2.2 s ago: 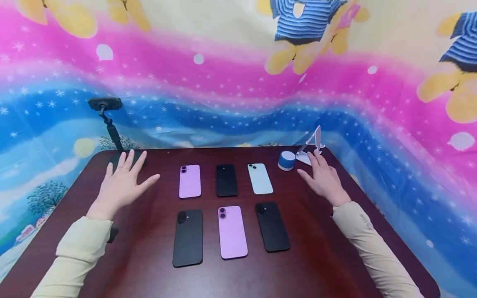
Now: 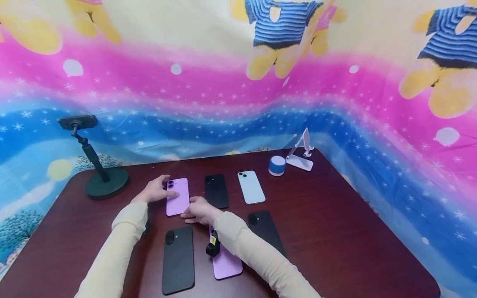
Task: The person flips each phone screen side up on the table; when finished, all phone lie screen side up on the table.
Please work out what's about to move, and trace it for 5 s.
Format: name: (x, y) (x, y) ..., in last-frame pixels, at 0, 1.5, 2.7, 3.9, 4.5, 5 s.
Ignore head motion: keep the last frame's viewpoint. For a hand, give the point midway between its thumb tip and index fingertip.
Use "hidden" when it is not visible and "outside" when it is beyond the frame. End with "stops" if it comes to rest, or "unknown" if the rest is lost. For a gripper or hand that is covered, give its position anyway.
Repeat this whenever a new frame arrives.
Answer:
left hand: (171, 184) (164, 173) (165, 174) (163, 178) (158, 187) (161, 189)
right hand: (183, 206) (171, 211) (172, 207) (175, 202) (181, 206) (183, 210)

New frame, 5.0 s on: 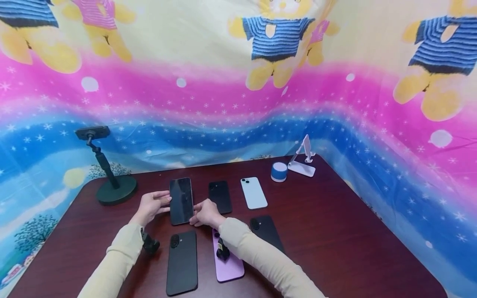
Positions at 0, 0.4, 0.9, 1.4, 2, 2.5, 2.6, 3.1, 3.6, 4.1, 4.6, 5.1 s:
left hand: (167, 194) (168, 195) (168, 198) (169, 201) (168, 202) (167, 202) (167, 202) (168, 202) (178, 188) (200, 183) (207, 187) (210, 185)
right hand: (187, 214) (188, 216) (188, 215) (188, 214) (188, 214) (188, 214) (188, 214) (188, 214) (194, 213) (221, 204) stops

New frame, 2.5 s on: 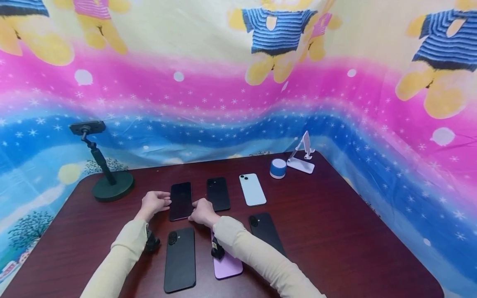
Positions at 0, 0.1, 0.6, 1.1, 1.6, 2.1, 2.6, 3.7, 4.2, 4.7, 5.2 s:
left hand: (165, 199) (165, 199) (165, 199) (176, 185) (199, 180) (205, 184) (208, 182) (205, 178) (201, 173) (202, 177) (205, 175)
right hand: (186, 211) (186, 211) (186, 211) (192, 210) (219, 201) (222, 202) (221, 203) (215, 204) stops

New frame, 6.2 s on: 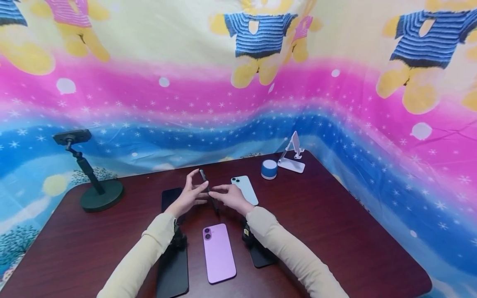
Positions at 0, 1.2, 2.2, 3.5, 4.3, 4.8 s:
left hand: (198, 175) (195, 190) (192, 198) (193, 200) (206, 191) (226, 186)
right hand: (207, 190) (215, 193) (214, 199) (214, 198) (218, 198) (246, 196)

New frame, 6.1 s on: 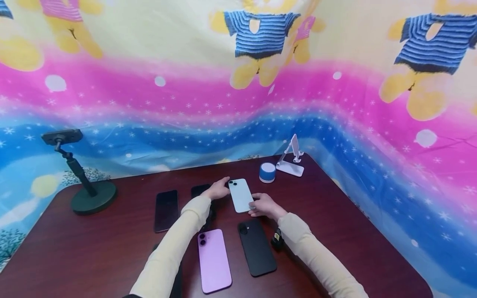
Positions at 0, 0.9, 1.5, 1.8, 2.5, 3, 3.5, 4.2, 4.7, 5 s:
right hand: (247, 199) (241, 205) (239, 206) (240, 205) (239, 204) (236, 202) (235, 199) (239, 199) (242, 199) (243, 200)

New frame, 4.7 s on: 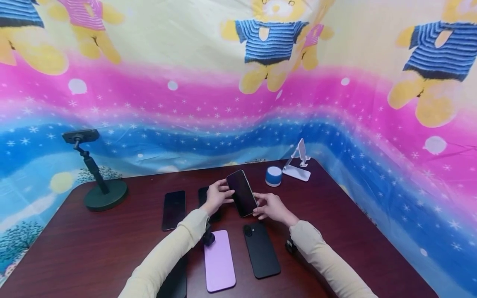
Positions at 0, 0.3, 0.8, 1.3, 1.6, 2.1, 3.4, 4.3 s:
left hand: (227, 184) (226, 185) (229, 192) (230, 194) (231, 195) (231, 195) (232, 199) (220, 204)

